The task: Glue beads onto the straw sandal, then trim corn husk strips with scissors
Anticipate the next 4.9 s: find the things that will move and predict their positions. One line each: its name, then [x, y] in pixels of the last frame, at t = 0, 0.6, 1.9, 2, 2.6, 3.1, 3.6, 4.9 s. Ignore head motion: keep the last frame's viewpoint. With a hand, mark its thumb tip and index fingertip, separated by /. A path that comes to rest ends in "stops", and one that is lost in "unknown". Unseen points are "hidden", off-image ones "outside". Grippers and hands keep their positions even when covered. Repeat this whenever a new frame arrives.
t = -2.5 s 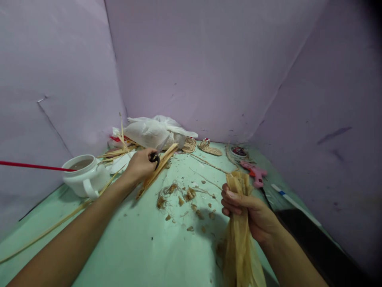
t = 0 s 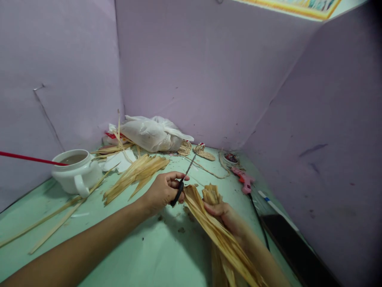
black-handled scissors: [181, 183] [181, 183] [181, 182] [181, 182] [180, 183] [178, 181] [176, 194] [183, 197]
bundle of corn husks: [221, 238] [210, 238] [207, 236] [208, 237] [214, 237] [222, 235] [230, 232] [224, 233]
left hand: [185, 197]/[188, 181] [189, 197]/[184, 181] [187, 196]/[184, 182] [189, 196]/[184, 182] [189, 194]/[183, 180] [189, 185]/[183, 180] [179, 201]/[184, 200] [177, 206]/[175, 208]
right hand: [201, 205]/[195, 204] [197, 208]/[191, 204] [199, 219]/[194, 207] [199, 219]/[191, 205] [196, 210]/[193, 205] [201, 203]/[202, 204] [211, 192]/[217, 195] [203, 198]/[210, 202]

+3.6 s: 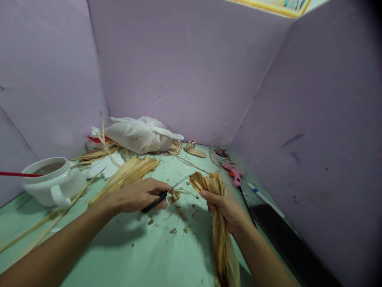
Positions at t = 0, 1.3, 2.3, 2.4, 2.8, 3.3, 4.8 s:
black-handled scissors: [164, 195] [171, 198] [173, 198] [174, 198] [172, 200] [172, 201] [175, 206]
bundle of corn husks: [220, 227] [214, 230] [216, 231] [216, 231] [217, 230] [212, 232] [215, 233]
left hand: [167, 202]/[172, 201] [165, 208]/[164, 210] [163, 210]/[166, 208] [164, 210]/[167, 209] [164, 212]/[166, 210] [164, 213]/[167, 211] [172, 223]/[180, 216]
right hand: [200, 190]/[206, 191] [192, 197]/[200, 200] [192, 200]/[202, 201] [192, 200]/[202, 202] [194, 198]/[195, 197] [194, 193]/[201, 199] [192, 197]/[203, 201]

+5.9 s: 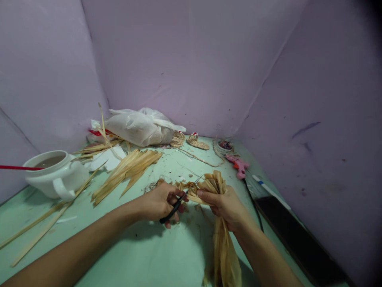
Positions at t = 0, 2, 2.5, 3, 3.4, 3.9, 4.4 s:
black-handled scissors: [179, 202] hidden [171, 210] [210, 191] [173, 221] [144, 180] [134, 172]
bundle of corn husks: [221, 226] hidden [254, 201] [285, 200] [264, 202] [206, 163] hidden

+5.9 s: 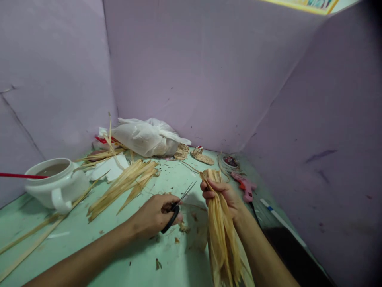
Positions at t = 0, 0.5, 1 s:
bundle of corn husks: [221, 227] [211, 228] [208, 228]
right hand: [205, 180]/[205, 183] [193, 193]/[194, 191] [191, 192]/[193, 191]

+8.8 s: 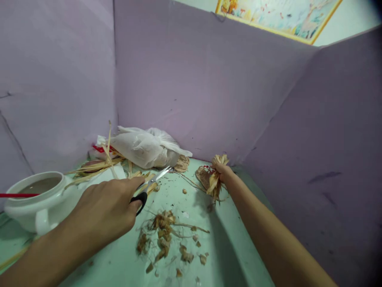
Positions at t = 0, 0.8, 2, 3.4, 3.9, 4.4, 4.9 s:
black-handled scissors: [147, 187] [148, 191] [149, 192] [138, 185] [156, 188] [170, 208] [173, 213]
bundle of corn husks: hidden hidden [241, 236] [200, 232] [225, 238] [224, 257] [203, 247]
loose bunch of corn husk strips: [136, 176] [136, 176] [136, 176] [112, 220] [112, 215] [111, 211] [111, 211]
left hand: [136, 200]/[146, 188] [137, 201]/[144, 191] [142, 198]/[145, 191] [145, 191]/[143, 181] [167, 200]/[162, 192] [183, 229]/[177, 202] [187, 240]/[180, 210]

